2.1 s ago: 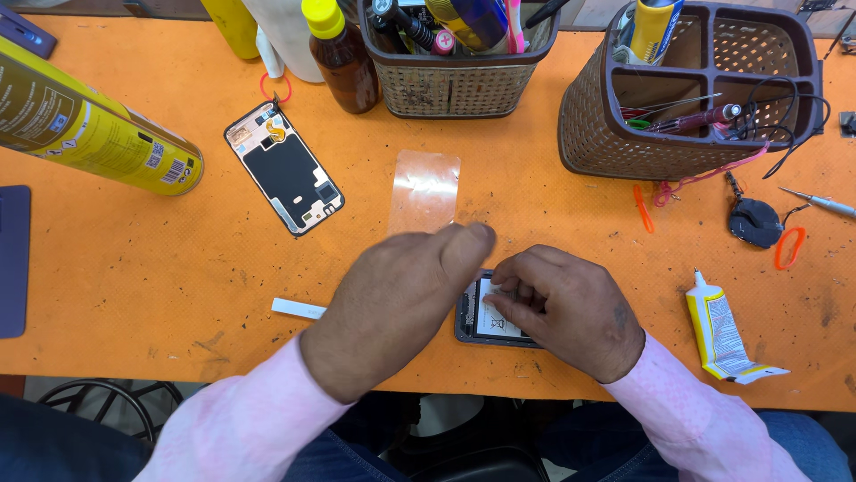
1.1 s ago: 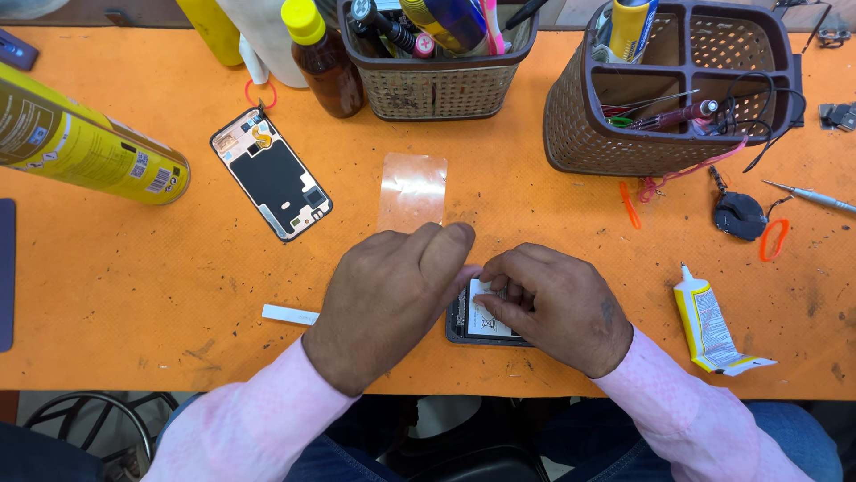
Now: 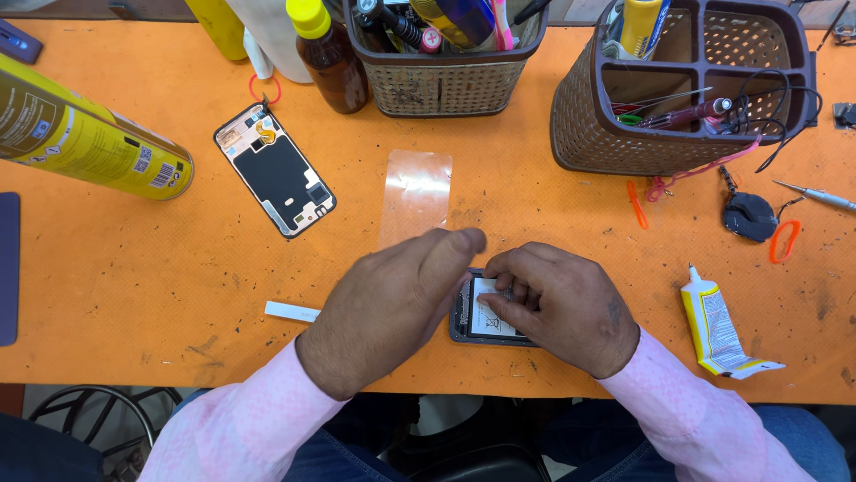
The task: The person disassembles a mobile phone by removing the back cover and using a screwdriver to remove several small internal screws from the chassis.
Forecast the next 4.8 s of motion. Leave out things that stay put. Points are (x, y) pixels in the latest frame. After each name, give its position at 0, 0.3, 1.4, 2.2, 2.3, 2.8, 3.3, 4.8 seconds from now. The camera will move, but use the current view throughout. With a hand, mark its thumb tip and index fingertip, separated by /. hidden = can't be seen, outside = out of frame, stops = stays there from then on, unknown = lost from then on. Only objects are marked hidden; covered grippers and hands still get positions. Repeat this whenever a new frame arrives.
left hand: (461, 287)/(475, 241) (471, 278)/(458, 232) (464, 308)/(486, 272) (466, 299)/(477, 264) (461, 300)/(471, 264) (465, 304)/(483, 267) (472, 307)/(473, 267) (476, 308)/(478, 263)
right hand: (488, 308)/(493, 277) (487, 308)/(492, 277) (487, 305)/(494, 279) (500, 314)/(501, 291) (499, 315)/(502, 295) (492, 321)/(499, 305) (517, 277)/(522, 257) (522, 252)/(523, 238)

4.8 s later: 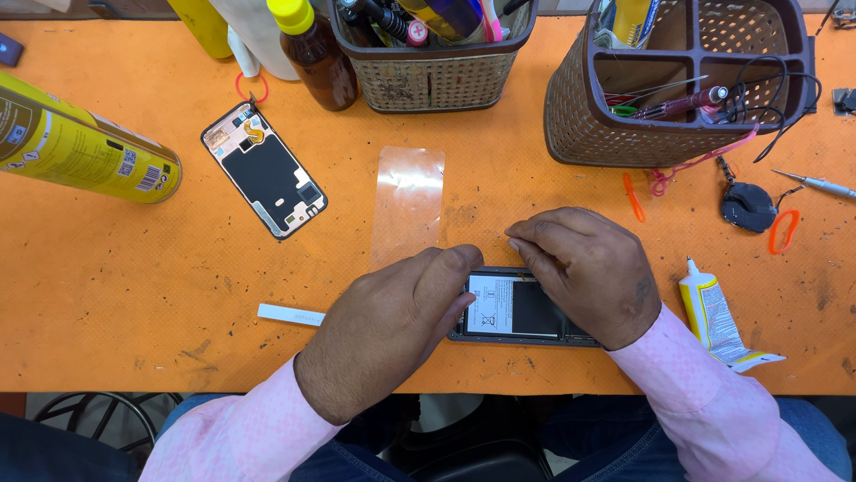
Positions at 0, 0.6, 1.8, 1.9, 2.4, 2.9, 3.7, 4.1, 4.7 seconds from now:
left hand: (471, 306)/(472, 261) (481, 305)/(486, 270) (483, 305)/(481, 256) (475, 309)/(489, 261) (465, 310)/(480, 266) (487, 304)/(464, 269) (469, 340)/(471, 325) (470, 320)/(467, 301) (480, 333)/(474, 305)
right hand: (518, 247)/(518, 233) (526, 245)/(521, 226) (487, 307)/(487, 278) (487, 307)/(485, 278) (480, 311)/(478, 279) (484, 300)/(485, 282) (515, 251)/(512, 236) (523, 245)/(516, 223) (477, 327)/(477, 287)

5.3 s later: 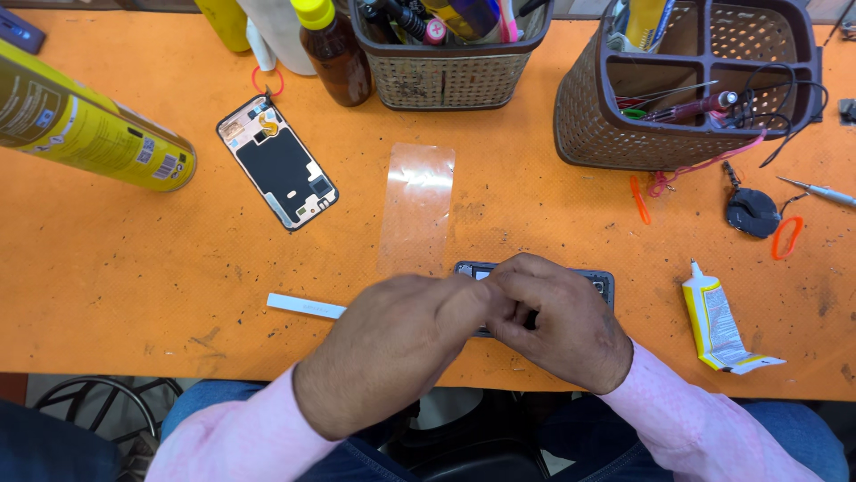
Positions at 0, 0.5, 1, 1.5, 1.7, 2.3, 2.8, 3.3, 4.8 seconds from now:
left hand: (468, 333)/(488, 297) (476, 324)/(482, 285) (482, 308)/(461, 277) (463, 327)/(478, 294) (467, 325)/(461, 309) (470, 323)/(476, 292) (469, 316)/(485, 281) (474, 319)/(480, 278) (480, 378)/(484, 356)
right hand: (488, 325)/(483, 295) (485, 327)/(483, 295) (489, 308)/(491, 292) (531, 249)/(528, 235) (529, 250)/(524, 232) (502, 291)/(499, 271) (487, 313)/(478, 280) (487, 317)/(482, 283) (538, 247)/(532, 231)

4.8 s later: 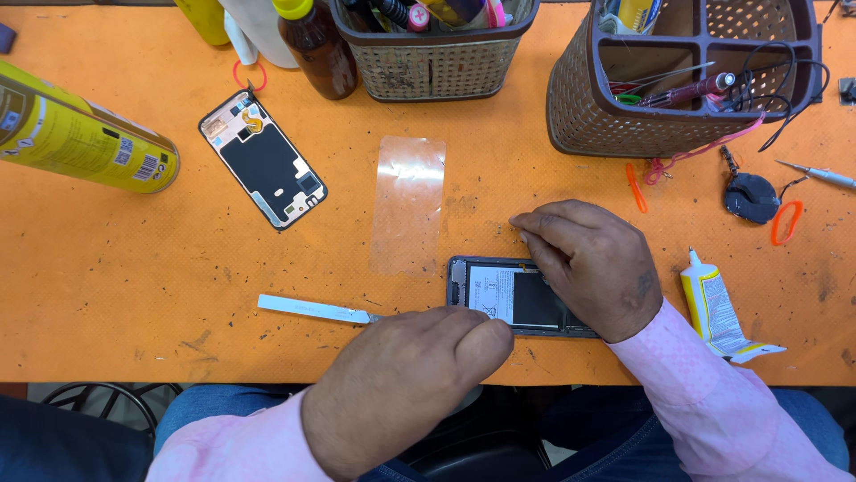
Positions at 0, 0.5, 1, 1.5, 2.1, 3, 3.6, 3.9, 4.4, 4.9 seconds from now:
left hand: (472, 373)/(475, 352) (473, 357)/(470, 333) (476, 340)/(490, 311) (470, 351)/(484, 320) (466, 350)/(481, 309) (472, 338)/(457, 301) (474, 342)/(451, 330) (458, 345)/(445, 331) (463, 354)/(461, 330) (456, 341)/(474, 302)
right hand: (528, 239)/(522, 223) (499, 288)/(489, 259) (480, 327)/(472, 289) (485, 331)/(471, 290) (479, 333)/(469, 293) (526, 248)/(521, 233) (534, 235)/(526, 214) (539, 233)/(535, 210) (476, 329)/(469, 293) (477, 328)/(469, 292)

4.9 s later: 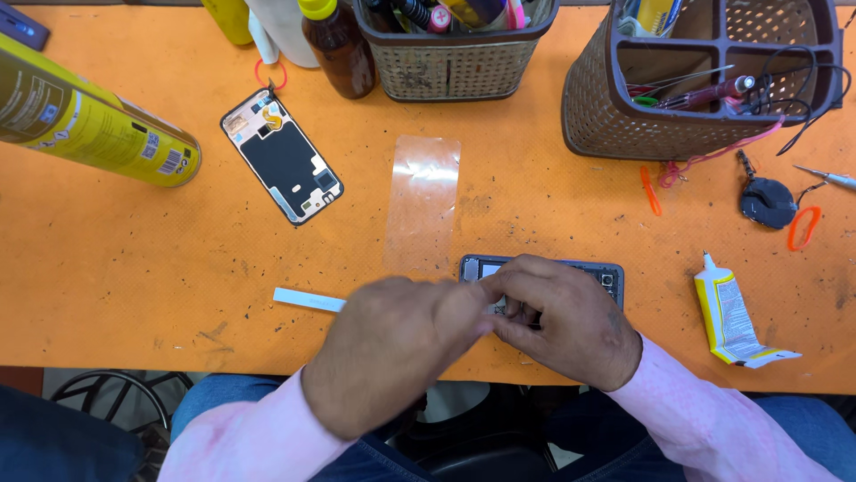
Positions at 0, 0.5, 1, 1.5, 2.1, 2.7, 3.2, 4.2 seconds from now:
opened dark phone chassis with battery: (540, 296) (540, 296) (540, 296) (540, 296) (540, 296) (469, 301) (451, 302) (453, 302)
black precision screwdriver: hidden hidden (462, 304) (418, 250) (412, 249) (434, 248) (471, 263) hidden
left hand: (471, 338)/(491, 300) (474, 337)/(476, 299) (483, 322)/(466, 284) (455, 266)/(414, 202) (445, 262)/(408, 191) (461, 267)/(435, 196) (486, 279)/(479, 215) (509, 280)/(485, 259)
right hand: (490, 327)/(483, 291) (488, 325)/(484, 295) (480, 329)/(481, 306) (532, 239)/(531, 226) (634, 321)/(612, 260) (553, 322)/(531, 267) (542, 322)/(524, 268) (557, 291)/(535, 259)

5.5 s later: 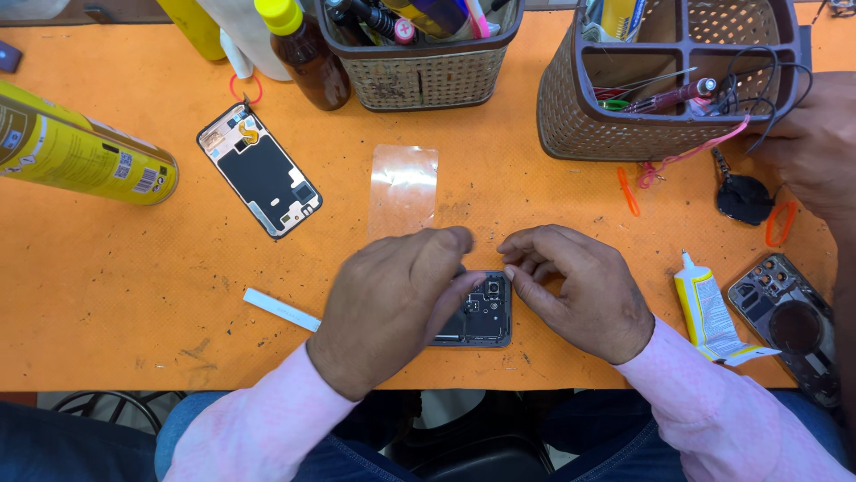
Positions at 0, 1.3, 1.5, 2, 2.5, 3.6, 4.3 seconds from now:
left hand: (481, 289)/(471, 241) (492, 280)/(472, 234) (494, 281)/(476, 235) (482, 289)/(511, 246) (523, 291)/(525, 251) (518, 280)/(534, 227) (508, 283)/(521, 229)
right hand: (513, 275)/(509, 249) (496, 284)/(499, 262) (511, 268)/(514, 256) (519, 264)/(517, 250) (534, 267)/(531, 248) (520, 278)/(515, 253) (522, 276)/(521, 260)

